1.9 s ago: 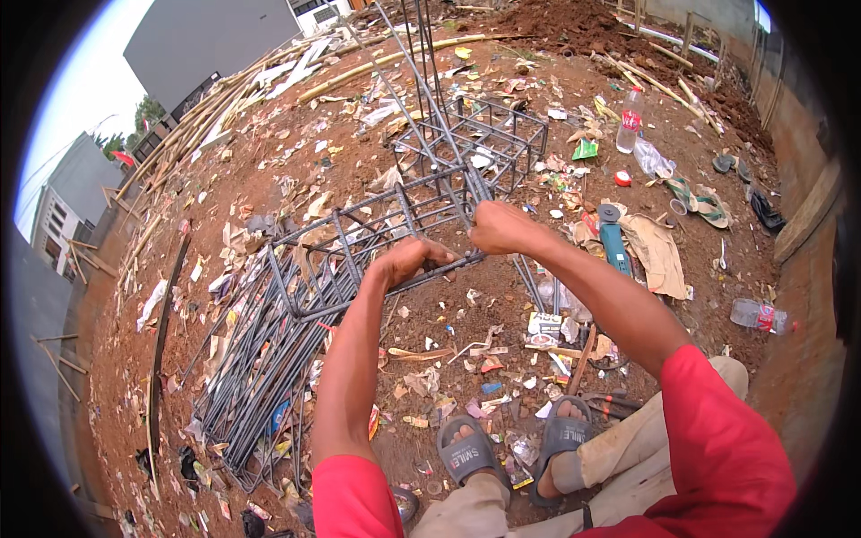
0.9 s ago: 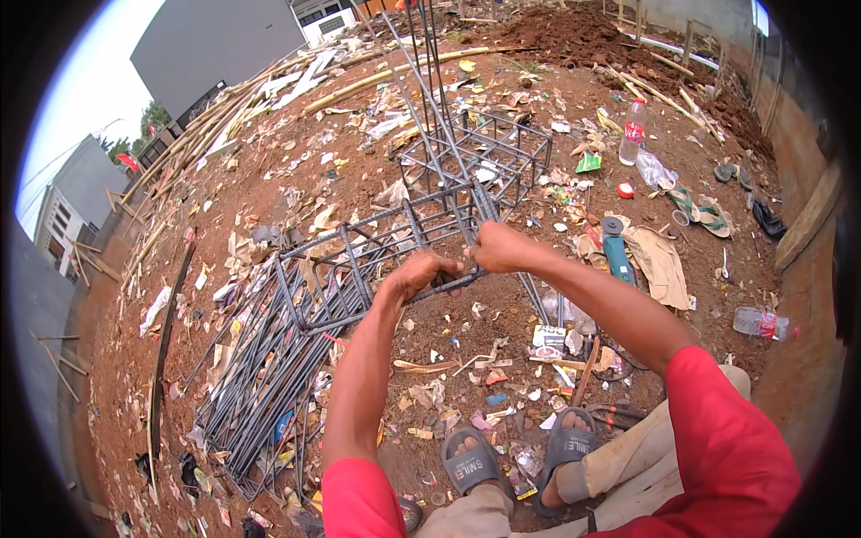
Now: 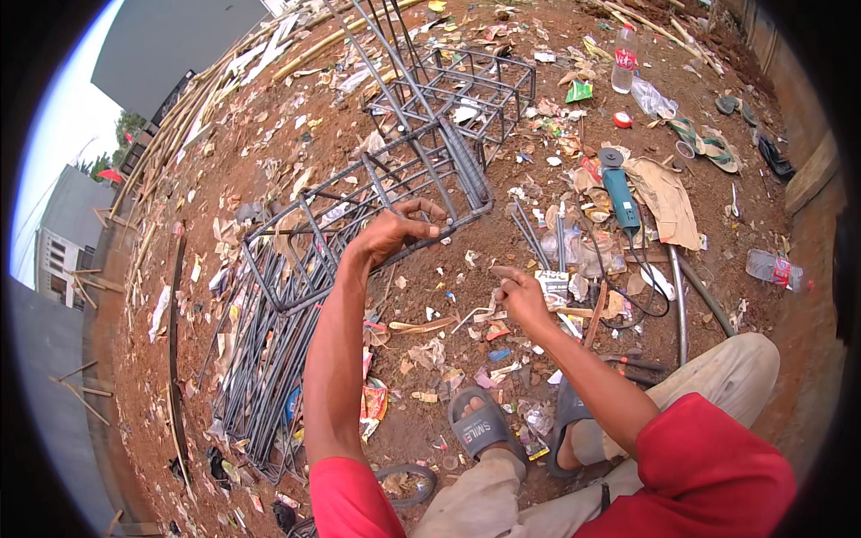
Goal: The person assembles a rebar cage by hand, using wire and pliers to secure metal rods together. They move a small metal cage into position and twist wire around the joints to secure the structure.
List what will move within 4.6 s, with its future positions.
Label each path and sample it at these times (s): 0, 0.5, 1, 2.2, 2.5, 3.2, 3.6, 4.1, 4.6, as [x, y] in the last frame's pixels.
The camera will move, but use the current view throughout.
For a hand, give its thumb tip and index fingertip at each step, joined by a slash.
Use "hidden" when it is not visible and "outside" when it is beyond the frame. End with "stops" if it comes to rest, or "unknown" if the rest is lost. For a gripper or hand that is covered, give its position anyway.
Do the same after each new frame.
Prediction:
rectangular rebar cage: [366, 215] [363, 219] [364, 216] [364, 213] [358, 213] [362, 214] [363, 209] [367, 201] [377, 192]
thin piece of tie wire: [490, 278] [457, 236] [460, 252] [453, 234] [448, 230] [458, 226] [451, 224] [442, 216] [458, 211]
left hand: [437, 235]/[442, 218] [434, 235]/[440, 210] [436, 237]/[441, 212] [437, 233]/[450, 212] [437, 231]/[449, 211] [438, 230]/[453, 212] [431, 225]/[439, 209] [425, 214]/[432, 207] [431, 210]/[436, 204]
right hand: [503, 282]/[494, 272] [463, 238]/[460, 234] [466, 258]/[463, 256] [469, 225]/[454, 233] [465, 182]/[454, 227] [465, 219]/[457, 233] [459, 218]/[454, 231] [451, 212]/[444, 223] [453, 231]/[464, 211]

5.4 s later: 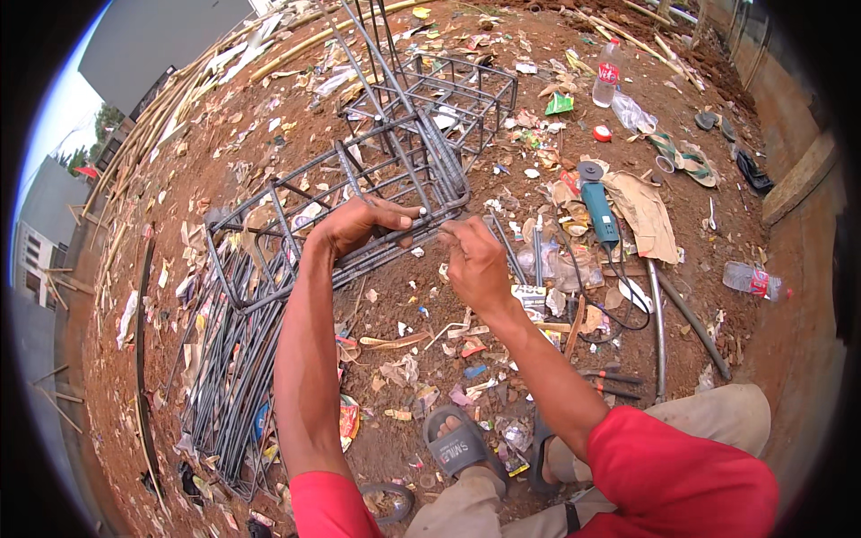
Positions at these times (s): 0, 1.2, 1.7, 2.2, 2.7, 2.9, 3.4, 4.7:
pliers with black and orange handles: [603, 382] [603, 382] [603, 382] [600, 379] [553, 338] [472, 310] [453, 291] [478, 274]
right hand: [451, 240]/[446, 227] [454, 219]/[444, 236] [493, 249]/[496, 243] [615, 397]/[611, 365] [574, 365]/[561, 355] [499, 339]/[477, 308] [472, 317]/[460, 278] [511, 297]/[504, 281]

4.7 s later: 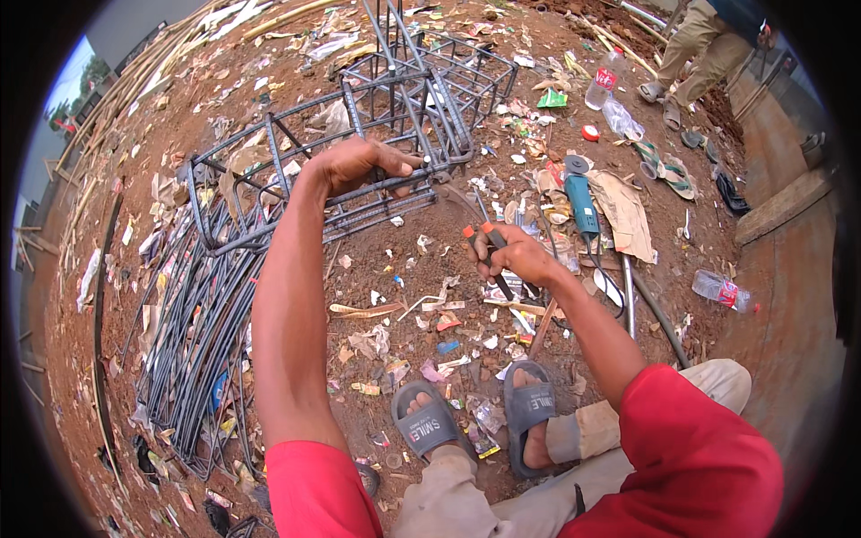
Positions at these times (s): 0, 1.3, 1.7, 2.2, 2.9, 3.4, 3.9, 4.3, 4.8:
pliers with black and orange handles: [480, 231] [447, 262] [436, 251] [441, 249] [459, 242] [460, 240] [469, 230] [474, 227] [477, 228]
right hand: [492, 272]/[484, 256] [451, 301]/[430, 253] [438, 293]/[427, 243] [448, 289]/[431, 249] [491, 293]/[450, 243] [489, 291]/[448, 243] [503, 275]/[467, 247] [507, 268]/[474, 247] [514, 251]/[508, 241]

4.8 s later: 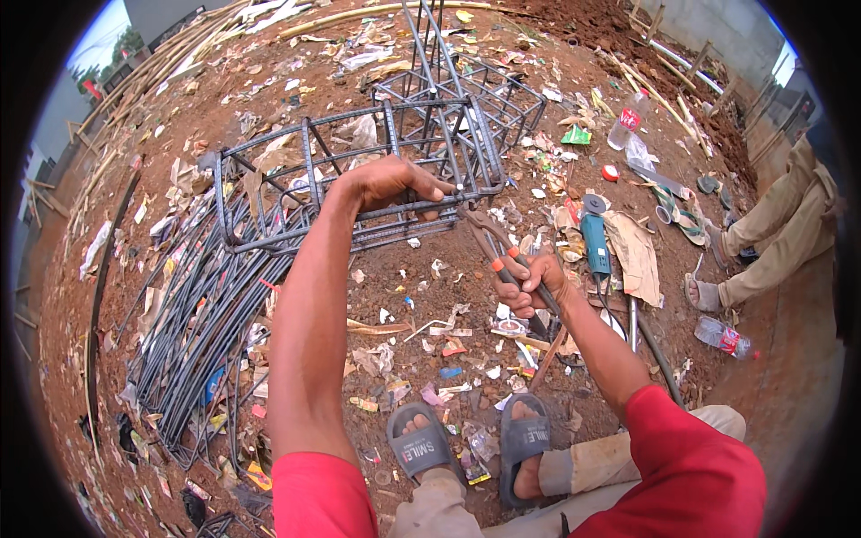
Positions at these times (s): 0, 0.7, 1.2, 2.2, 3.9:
pliers with black and orange handles: [506, 261] [466, 280] [437, 273] [498, 266] [521, 256]
right hand: [532, 286]/[527, 275] [444, 320]/[455, 280] [416, 299]/[439, 271] [521, 306]/[502, 275] [544, 313]/[543, 301]

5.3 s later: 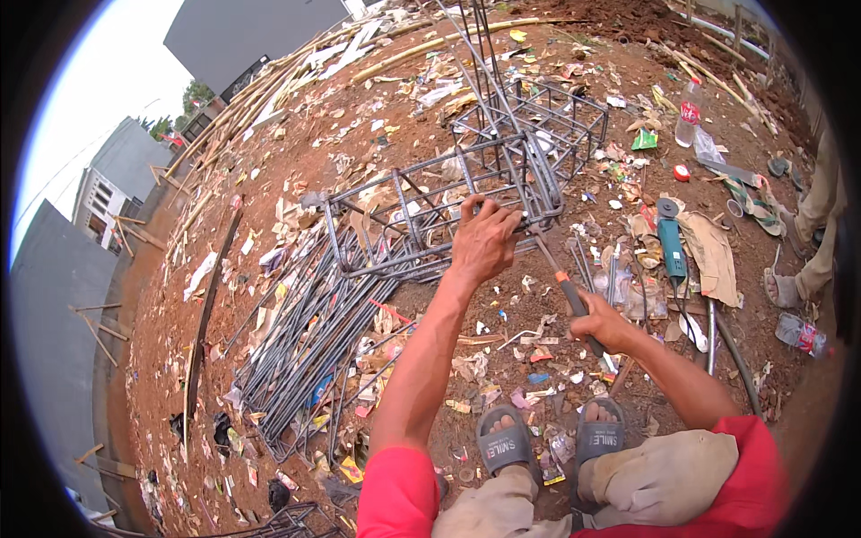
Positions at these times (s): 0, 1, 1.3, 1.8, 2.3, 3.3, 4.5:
rectangular rebar cage: [437, 208] [452, 206] [456, 207] [450, 206] [456, 214] [456, 202] [451, 196]
pliers with black and orange handles: [564, 282] [557, 294] [554, 298] [545, 297] [616, 324] [640, 385] [640, 385]
left hand: [516, 236]/[519, 216] [511, 245]/[516, 227] [512, 247]/[516, 229] [508, 244]/[513, 226] [528, 232]/[514, 211] [498, 221]/[498, 199] [485, 199]/[494, 184]
right hand: [574, 326]/[569, 302] [551, 333]/[553, 341] [542, 334]/[548, 344] [528, 335]/[539, 345] [606, 366]/[614, 367] [591, 363]/[592, 357] [500, 222]/[496, 223]

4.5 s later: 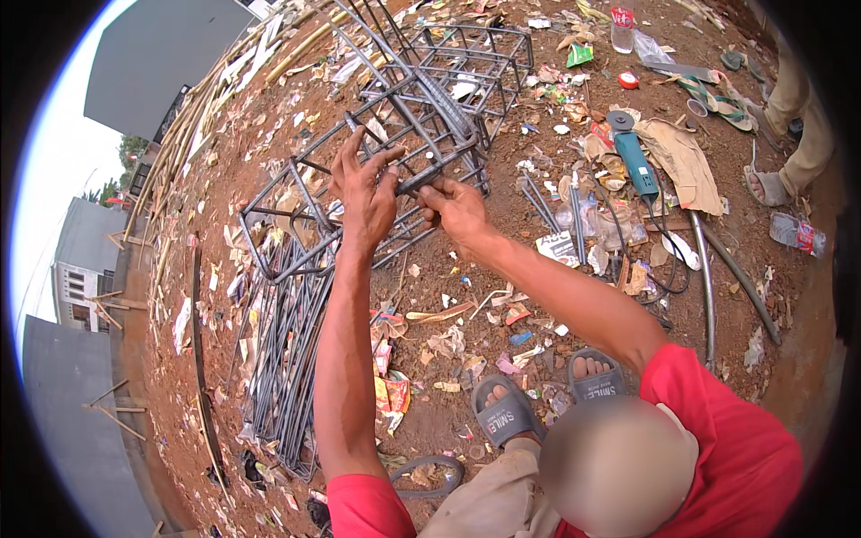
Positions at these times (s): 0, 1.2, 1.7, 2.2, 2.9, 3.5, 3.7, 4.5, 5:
thin piece of tie wire: [417, 194] [409, 179] [418, 186] [442, 188] [429, 164] [428, 164] [422, 175] [427, 169] hidden
left hand: [394, 172]/[400, 152] [407, 187]/[410, 172] [410, 195]/[414, 173] [414, 181]/[413, 167] [422, 176]/[414, 162] [423, 172]/[418, 160] [417, 177]/[416, 164] [416, 178]/[414, 163] [403, 177]/[403, 161]
right hand: [422, 189]/[418, 192] [415, 175]/[414, 196] [421, 184]/[423, 191] [454, 192]/[455, 169] [432, 168]/[435, 168] [436, 168]/[436, 161] [431, 180]/[430, 169] [425, 168]/[429, 183] [438, 175]/[433, 197]

